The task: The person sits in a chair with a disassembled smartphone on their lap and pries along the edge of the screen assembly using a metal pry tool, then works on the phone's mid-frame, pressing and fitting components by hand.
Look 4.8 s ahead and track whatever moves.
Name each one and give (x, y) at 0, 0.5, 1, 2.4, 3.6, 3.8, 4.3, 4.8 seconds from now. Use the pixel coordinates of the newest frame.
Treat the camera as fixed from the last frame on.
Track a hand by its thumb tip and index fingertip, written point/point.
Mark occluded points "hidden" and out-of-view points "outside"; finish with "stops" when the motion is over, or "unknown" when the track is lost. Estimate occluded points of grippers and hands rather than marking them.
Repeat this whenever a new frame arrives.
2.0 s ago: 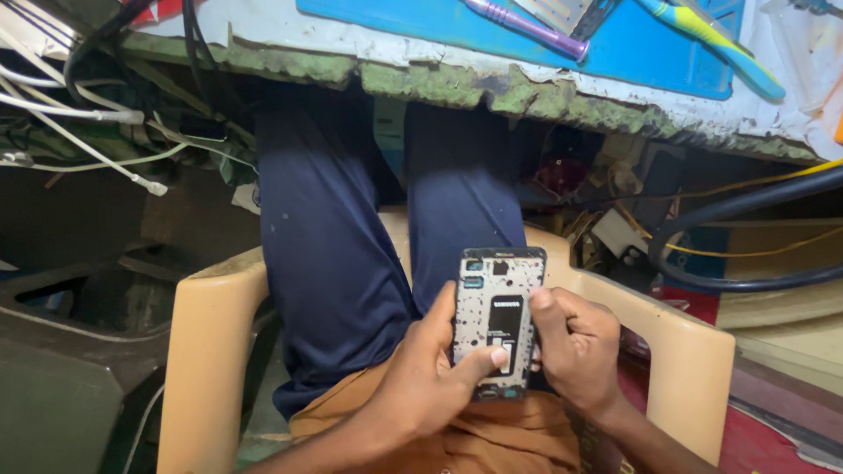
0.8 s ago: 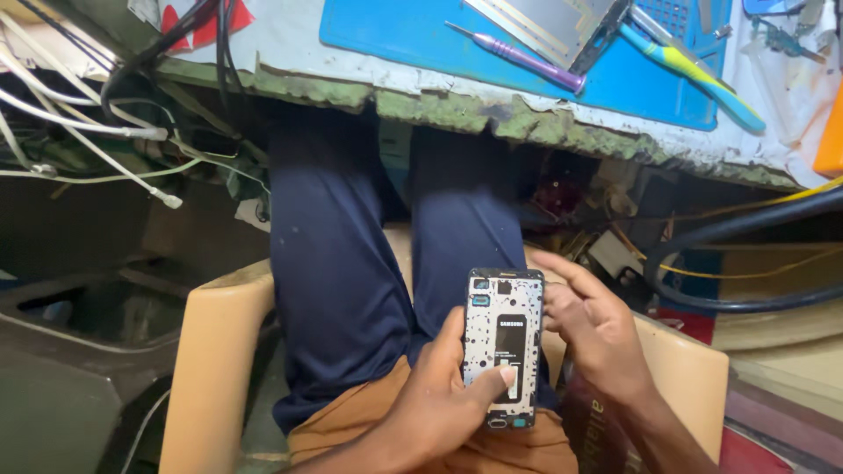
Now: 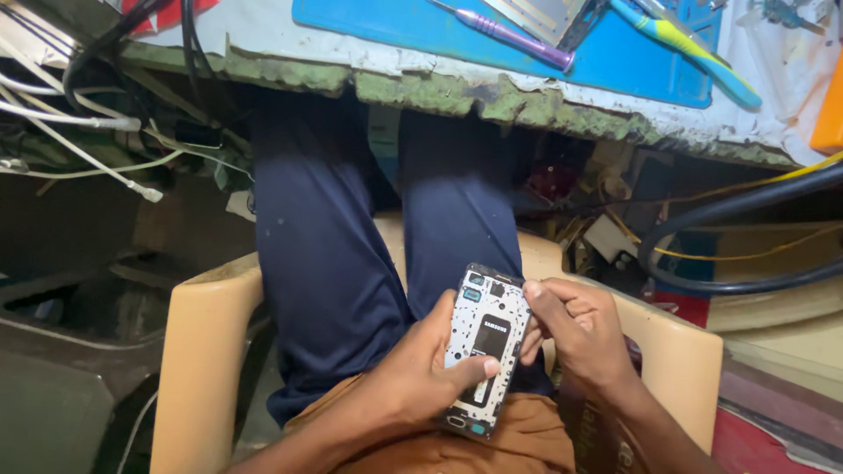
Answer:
disassembled smartphone with exposed silver mid-frame: (486, 352) (481, 346) (471, 360) (466, 368) (461, 367) (463, 379) (465, 367) (466, 390)
left hand: (495, 365)/(487, 321) (487, 367)/(487, 327) (477, 382)/(469, 338) (470, 391)/(480, 348) (468, 390)/(469, 346) (473, 402)/(467, 354) (474, 391)/(479, 346) (467, 416)/(467, 364)
right hand: (535, 289)/(518, 311) (565, 283)/(529, 307) (533, 319)/(515, 325) (553, 302)/(512, 327) (521, 325)/(505, 307) (514, 323)/(505, 323) (538, 322)/(514, 311) (513, 324)/(516, 353)

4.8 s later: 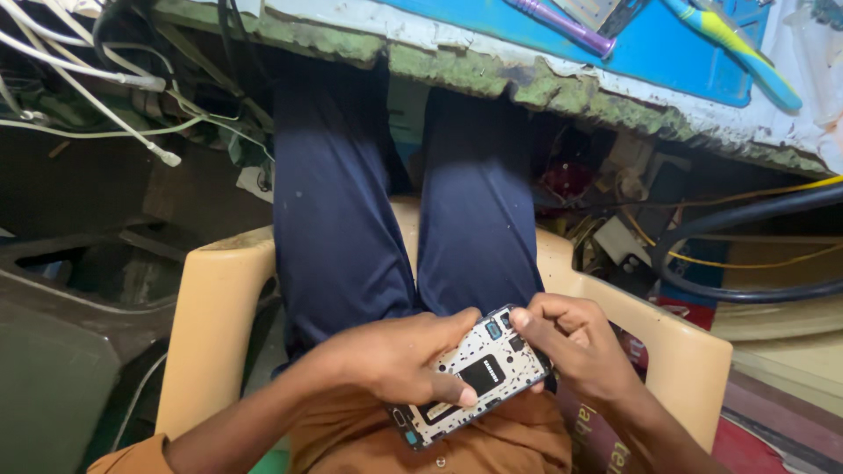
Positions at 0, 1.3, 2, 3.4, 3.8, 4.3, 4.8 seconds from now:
disassembled smartphone with exposed silver mid-frame: (468, 378) (506, 254) (453, 253) (468, 280) (476, 278) (483, 292) (480, 278)
left hand: (468, 403)/(471, 353) (453, 290)/(483, 226) (494, 275)/(500, 270) (504, 300)/(502, 300) (506, 294)/(504, 292) (515, 314)/(508, 318) (511, 298)/(502, 302)
right hand: (519, 317)/(520, 346) (587, 249)/(563, 252) (552, 271)/(527, 248) (530, 301)/(517, 320) (553, 294)/(519, 310) (534, 298)/(517, 331) (540, 313)/(527, 317)

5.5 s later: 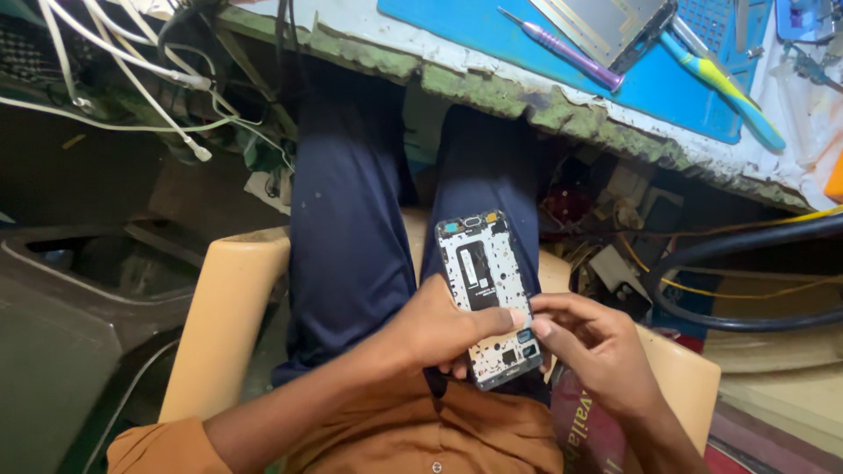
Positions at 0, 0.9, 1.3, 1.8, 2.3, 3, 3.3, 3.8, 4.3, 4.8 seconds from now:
disassembled smartphone with exposed silver mid-frame: (489, 300) (492, 307) (489, 328) (496, 325) (499, 348) (501, 349) (507, 366) (503, 359) (509, 368) (507, 381)
left hand: (520, 322)/(514, 324) (519, 329)/(511, 332) (516, 358)/(511, 349) (521, 348)/(523, 334) (518, 374)/(511, 371) (524, 373)/(522, 366) (530, 394)/(521, 397) (526, 388)/(516, 389) (530, 398)/(524, 389) (529, 415)/(520, 409)
right hand: (546, 326)/(534, 315) (540, 321)/(529, 317) (524, 312)/(515, 343) (555, 308)/(530, 312) (526, 312)/(516, 330) (535, 311)/(526, 288) (535, 297)/(519, 319) (536, 311)/(521, 307) (562, 294)/(534, 299) (543, 310)/(526, 315)

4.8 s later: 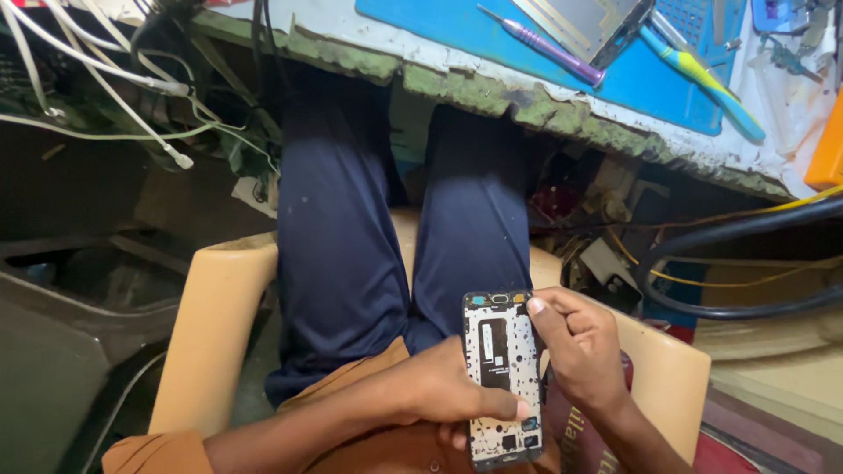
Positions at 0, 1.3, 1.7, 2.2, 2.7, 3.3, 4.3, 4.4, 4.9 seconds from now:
disassembled smartphone with exposed silver mid-frame: (502, 378) (486, 331) (474, 341) (474, 344) (469, 350) stops
left hand: (525, 412)/(516, 406) (499, 308)/(498, 301) (498, 321)/(487, 309) (503, 326)/(496, 313) (499, 337)/(480, 324) (500, 332)/(493, 319) (500, 339)/(483, 324) (500, 344)/(482, 328) (502, 338)/(487, 324)
right hand: (535, 306)/(519, 312) (548, 300)/(524, 279) (543, 308)/(520, 296) (564, 292)/(528, 305) (531, 319)/(520, 322) (544, 316)/(525, 305) (533, 320)/(520, 318) (527, 318)/(523, 328) (535, 319)/(515, 306)

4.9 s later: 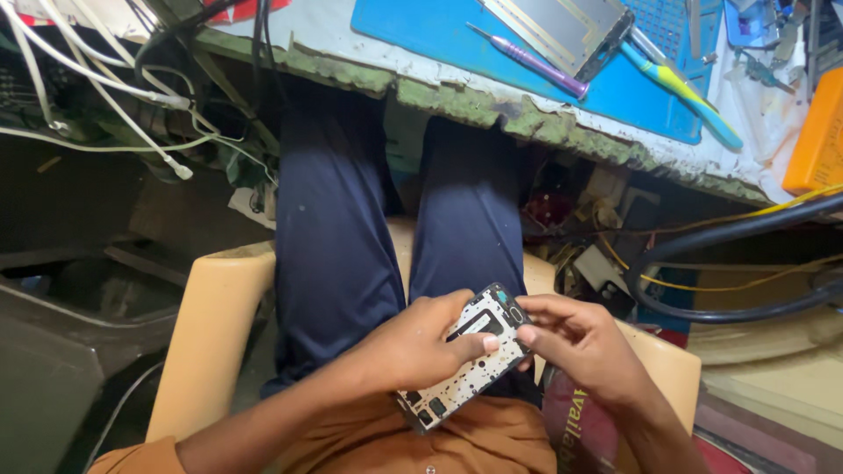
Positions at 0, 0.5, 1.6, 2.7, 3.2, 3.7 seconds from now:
disassembled smartphone with exposed silver mid-frame: (464, 358) (467, 377) (473, 375) (474, 387) (474, 379) (474, 392)
left hand: (497, 343)/(482, 330) (502, 363)/(478, 348) (503, 360)/(484, 347) (505, 376)/(484, 360) (507, 367)/(490, 354) (509, 380)/(485, 364)
right hand: (529, 324)/(509, 311) (506, 311)/(511, 341) (524, 310)/(515, 314) (516, 325)/(504, 327) (530, 323)/(511, 319) (526, 309)/(517, 336)

